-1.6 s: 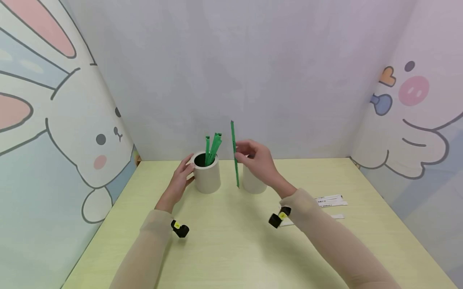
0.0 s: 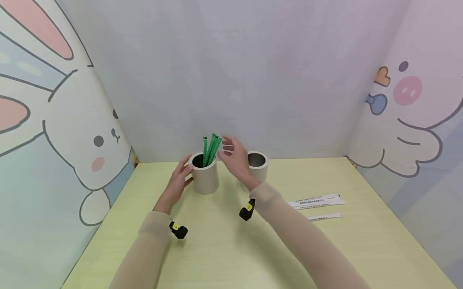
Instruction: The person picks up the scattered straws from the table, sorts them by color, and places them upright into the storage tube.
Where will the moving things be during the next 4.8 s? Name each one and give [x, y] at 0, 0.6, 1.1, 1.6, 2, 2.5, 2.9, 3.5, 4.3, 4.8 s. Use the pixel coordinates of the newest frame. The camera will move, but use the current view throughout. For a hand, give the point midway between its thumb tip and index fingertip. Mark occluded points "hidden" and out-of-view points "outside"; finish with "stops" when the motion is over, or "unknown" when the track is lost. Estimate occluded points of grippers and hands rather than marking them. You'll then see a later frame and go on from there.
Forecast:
white paper-wrapped straw: [314, 218] [314, 218] [314, 218] [314, 218] [314, 218] [314, 218] [314, 218] [311, 218] [291, 187] [278, 140]
left hand: [188, 160] [188, 158] [188, 151] [218, 155] [236, 160] [244, 159] stops
right hand: [219, 144] [255, 150] [285, 169] [304, 184] [310, 196] [308, 208] [308, 217] [312, 224] [289, 187] [277, 146]

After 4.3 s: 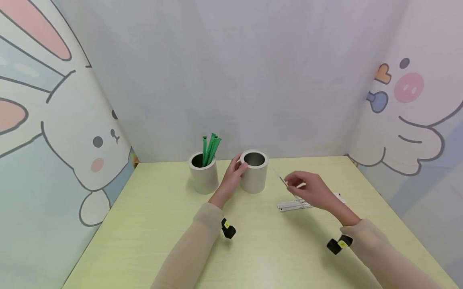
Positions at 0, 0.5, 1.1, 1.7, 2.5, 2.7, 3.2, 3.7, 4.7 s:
white paper-wrapped straw: [289, 187] [276, 140] [265, 128] [265, 138] [264, 154] stops
white paper-wrapped straw: [302, 207] [302, 207] [302, 207] [302, 207] [302, 207] [302, 207] [302, 207] [310, 205] [296, 189]
right hand: [288, 187] [276, 145] [266, 130] [264, 140] [289, 166] [299, 185] [313, 207] [316, 211] [301, 193]

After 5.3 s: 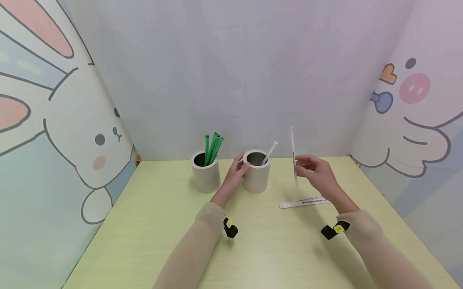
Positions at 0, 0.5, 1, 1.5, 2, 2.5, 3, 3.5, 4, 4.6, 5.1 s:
white paper-wrapped straw: [294, 156] [286, 132] [275, 134] [265, 150] [270, 149] stops
white paper-wrapped straw: [311, 202] [311, 202] [311, 202] [311, 202] [311, 202] [311, 202] [311, 202] [312, 204] [311, 207] [307, 205] [296, 183]
right hand: [297, 164] [285, 136] [274, 135] [270, 144] [290, 152] [306, 180] [315, 201] [316, 208] [316, 210] [312, 208] [298, 186]

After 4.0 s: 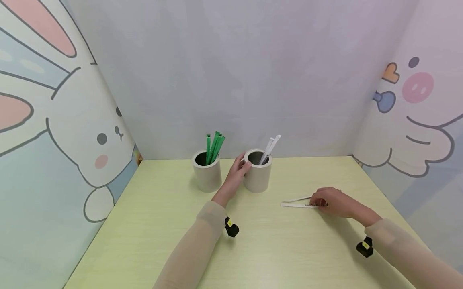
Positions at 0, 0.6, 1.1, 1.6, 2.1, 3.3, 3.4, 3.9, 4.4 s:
white paper-wrapped straw: [313, 206] [308, 204] [297, 182] [289, 146] [290, 122] [271, 147] [272, 152] stops
right hand: [317, 210] [313, 207] [300, 186] [290, 151] [286, 128] [271, 146] [273, 148] [292, 163] [310, 192]

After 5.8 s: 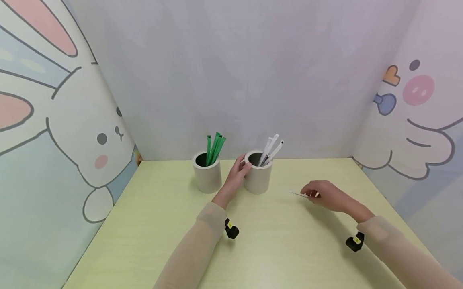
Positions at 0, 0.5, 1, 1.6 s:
white paper-wrapped straw: [308, 197] [293, 172] [287, 138] [276, 132]
right hand: [308, 199] [294, 176] [283, 141] [274, 133]

